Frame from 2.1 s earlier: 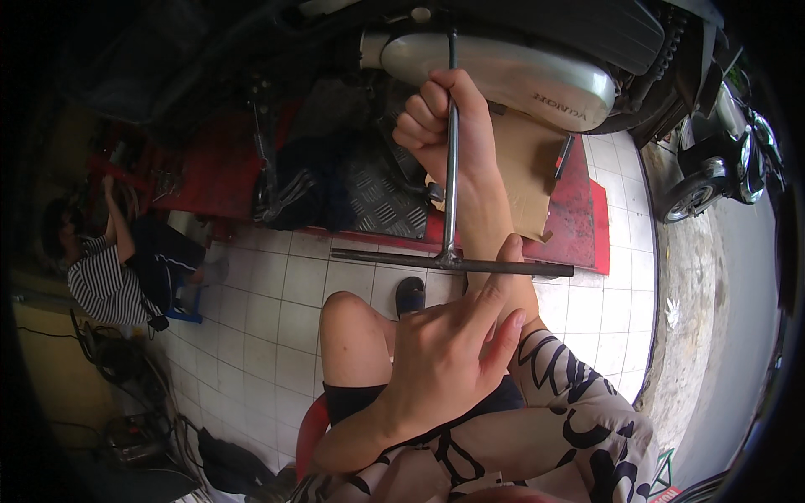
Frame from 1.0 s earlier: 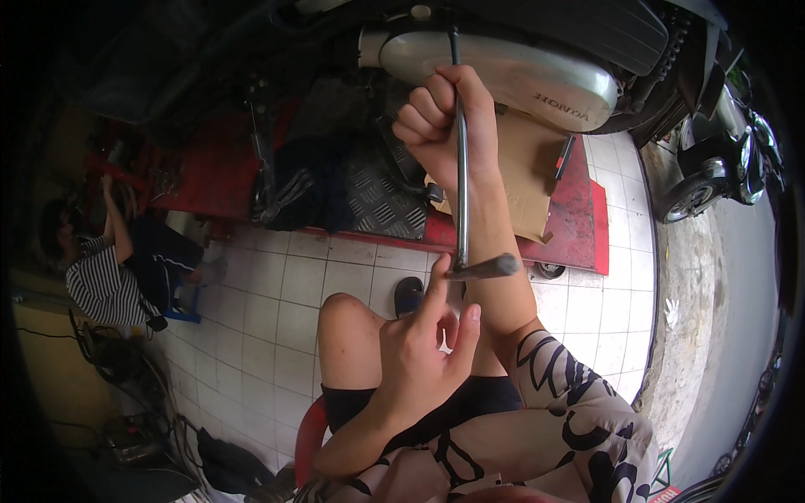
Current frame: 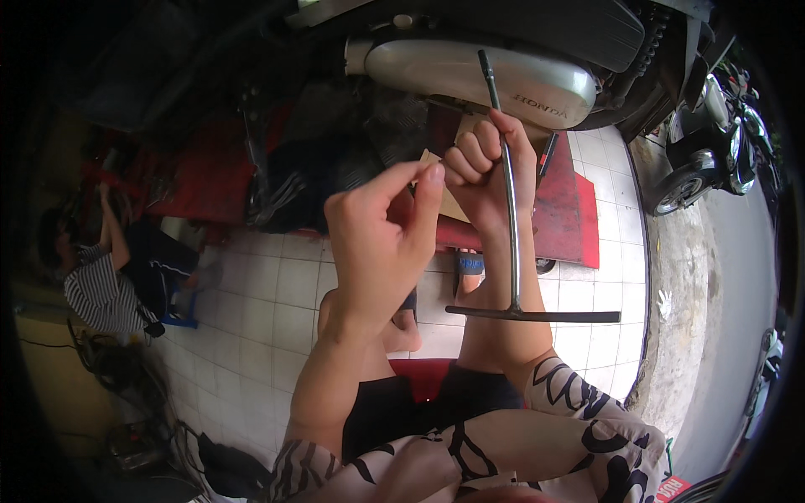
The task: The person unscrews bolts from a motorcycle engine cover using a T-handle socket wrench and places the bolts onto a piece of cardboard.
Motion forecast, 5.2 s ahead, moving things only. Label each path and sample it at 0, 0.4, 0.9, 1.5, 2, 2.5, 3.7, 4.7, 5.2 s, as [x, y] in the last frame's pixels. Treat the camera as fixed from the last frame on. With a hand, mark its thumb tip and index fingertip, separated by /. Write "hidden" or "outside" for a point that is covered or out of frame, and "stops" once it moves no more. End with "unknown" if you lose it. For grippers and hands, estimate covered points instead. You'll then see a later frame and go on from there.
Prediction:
T-handle socket wrench: [511, 201] [509, 247] [536, 240] [513, 238] [499, 253] [521, 213] [522, 179] [495, 178] [544, 171]
small metal bolt: hidden hidden [453, 182] [493, 191] stops
left hand: [438, 171]/[434, 175] [428, 17]/[412, 21] [459, 185]/[451, 183] [479, 235]/[476, 227] [495, 330]/[485, 326] [527, 334]/[512, 325] [505, 277]/[497, 275] [513, 283]/[529, 294] [528, 304]/[520, 243]
right hand: [492, 111]/[500, 162] [505, 208]/[505, 242] [540, 194]/[534, 226] [518, 189]/[514, 220] [489, 193]/[494, 226] [518, 152]/[520, 196] [524, 89]/[516, 127] [518, 84]/[501, 117] [547, 97]/[543, 120]

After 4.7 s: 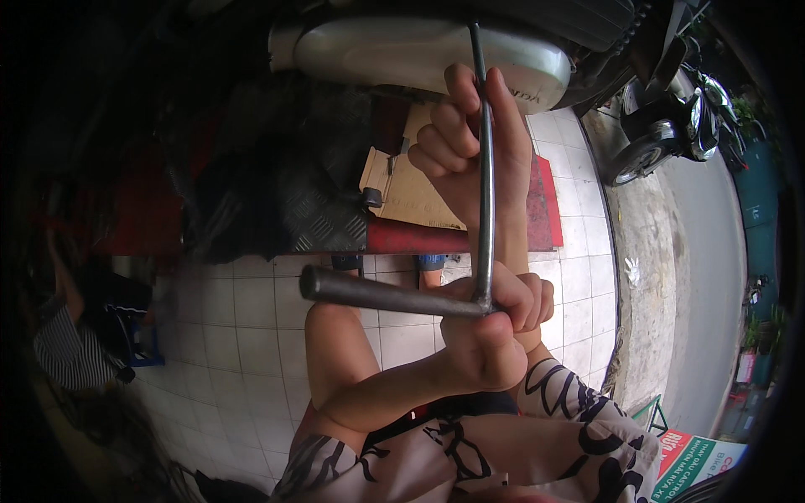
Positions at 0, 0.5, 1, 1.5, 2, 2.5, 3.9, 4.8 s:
T-handle socket wrench: [487, 189] [552, 181] [541, 182] [520, 182] [543, 182] [527, 181] [511, 179] [517, 184]
left hand: [520, 323]/[534, 324] [550, 359]/[548, 296] [479, 297]/[468, 300] [523, 343]/[558, 289] [537, 365]/[489, 279] [510, 306]/[493, 292] [546, 385]/[563, 303] [557, 380]/[561, 278]
right hand: [506, 67]/[487, 109] [537, 84]/[536, 112] [528, 81]/[515, 150] [505, 80]/[510, 149] [524, 80]/[525, 147] [512, 76]/[515, 145] [495, 79]/[503, 153] [502, 79]/[510, 151]

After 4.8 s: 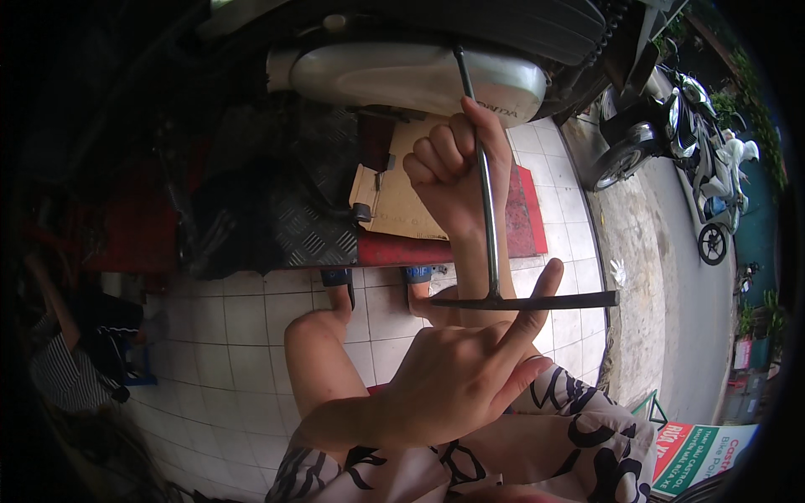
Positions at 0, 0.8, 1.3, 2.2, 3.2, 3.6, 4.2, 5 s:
T-handle socket wrench: [485, 191] [482, 195] [489, 193] [477, 194] [505, 195] [492, 196] stops
left hand: [539, 365]/[531, 272] [482, 346]/[407, 273] [490, 310]/[466, 272] [556, 349]/[526, 255] [506, 368]/[456, 287] [545, 381]/[537, 285] [466, 326]/[445, 266] [486, 339]/[443, 293]
right hand: [468, 99]/[479, 163] [466, 97]/[474, 159] [469, 96]/[479, 156] [462, 94]/[472, 166] [487, 94]/[489, 157] [475, 91]/[482, 154] [480, 93]/[482, 154] [477, 99]/[485, 165]

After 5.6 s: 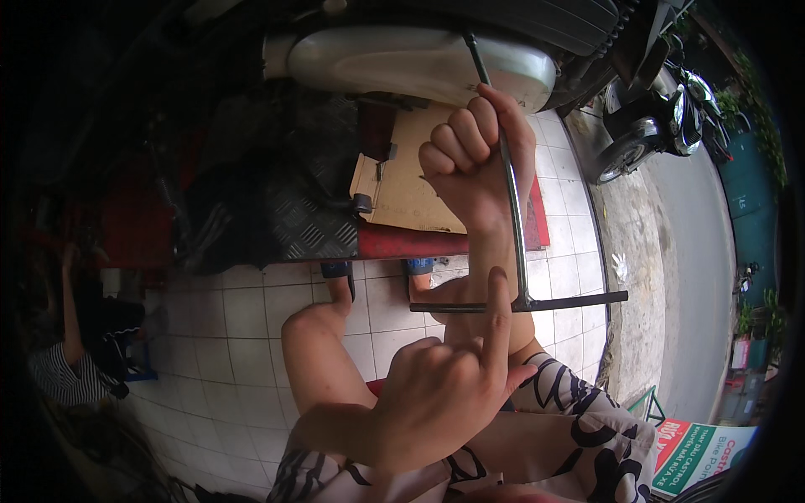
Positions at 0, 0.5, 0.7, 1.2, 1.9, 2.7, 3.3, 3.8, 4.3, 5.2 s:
T-handle socket wrench: [513, 189] [501, 186] [474, 187] [485, 188] [494, 190] [510, 185] [504, 183] [494, 183] [501, 180] [544, 201]
left hand: [517, 362]/[478, 279] [502, 311]/[477, 279] [517, 309]/[504, 294] [519, 378]/[447, 271] [539, 389]/[535, 302] [522, 374]/[455, 281] [536, 377]/[497, 277] [529, 376]/[524, 289] [507, 348]/[477, 298] [415, 57]/[397, 36]
right hand: [474, 84]/[487, 147] [484, 85]/[483, 151] [457, 88]/[464, 158] [462, 76]/[472, 150] [471, 77]/[475, 148] [485, 76]/[486, 143] [479, 75]/[485, 141] [468, 73]/[478, 139] [481, 80]/[489, 138] [547, 139]/[540, 181]

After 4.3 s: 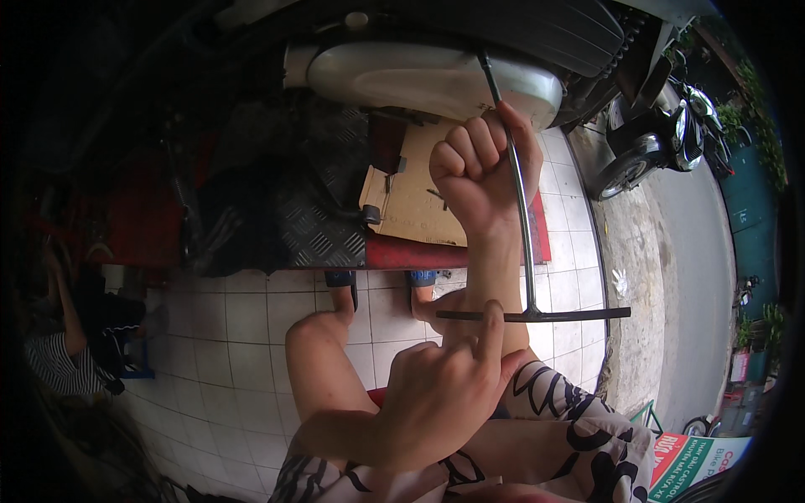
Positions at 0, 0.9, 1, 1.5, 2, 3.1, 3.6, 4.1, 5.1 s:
T-handle socket wrench: [519, 199] [557, 220] [561, 221] [564, 227] [553, 225] [509, 235] [485, 237] [504, 228] [518, 213]
small metal bolt: hidden hidden hidden [424, 51] [410, 195] [421, 202] stops
left hand: [516, 357]/[491, 308] [442, 76]/[426, 54] [438, 66]/[424, 55] [431, 51]/[414, 51] [409, 199]/[406, 197] [510, 286]/[504, 290] [498, 274]/[490, 285] [493, 291]/[482, 294] [479, 288]/[469, 290]
right hand: [505, 103]/[509, 158] [561, 161]/[553, 201] [568, 166]/[559, 202] [575, 174]/[562, 207] [555, 177]/[551, 204] [499, 191]/[496, 212] [495, 265]/[483, 255] [553, 240]/[540, 245] [572, 233]/[560, 240]

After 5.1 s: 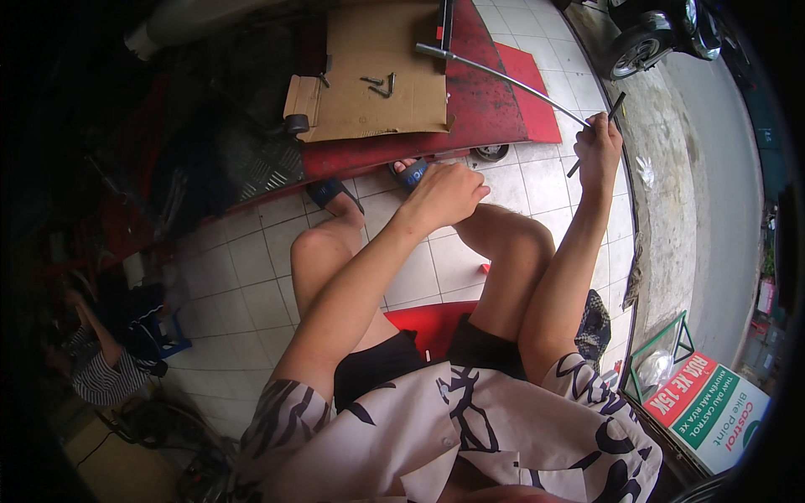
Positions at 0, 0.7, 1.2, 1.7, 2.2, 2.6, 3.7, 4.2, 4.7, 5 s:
T-handle socket wrench: [522, 87] [603, 83] [542, 38] [550, 40] [554, 23] [568, 13] outside [552, 23] [557, 25] [566, 29]
left hand: [484, 189]/[472, 192] [489, 191]/[478, 193] [484, 192]/[476, 192] [489, 190]/[479, 191] [490, 173]/[483, 168] [493, 176]/[486, 173] [589, 149]/[569, 110] [547, 138]/[533, 116] [502, 166]/[494, 147] [512, 176]/[512, 156]
right hand: [600, 111]/[584, 120] [625, 133]/[615, 131] [576, 115]/[564, 91] [589, 115]/[577, 90] [559, 112]/[566, 143] [587, 104]/[580, 131] [547, 138]/[542, 115] [625, 167]/[613, 142] [664, 171]/[633, 135] [650, 170]/[604, 129]

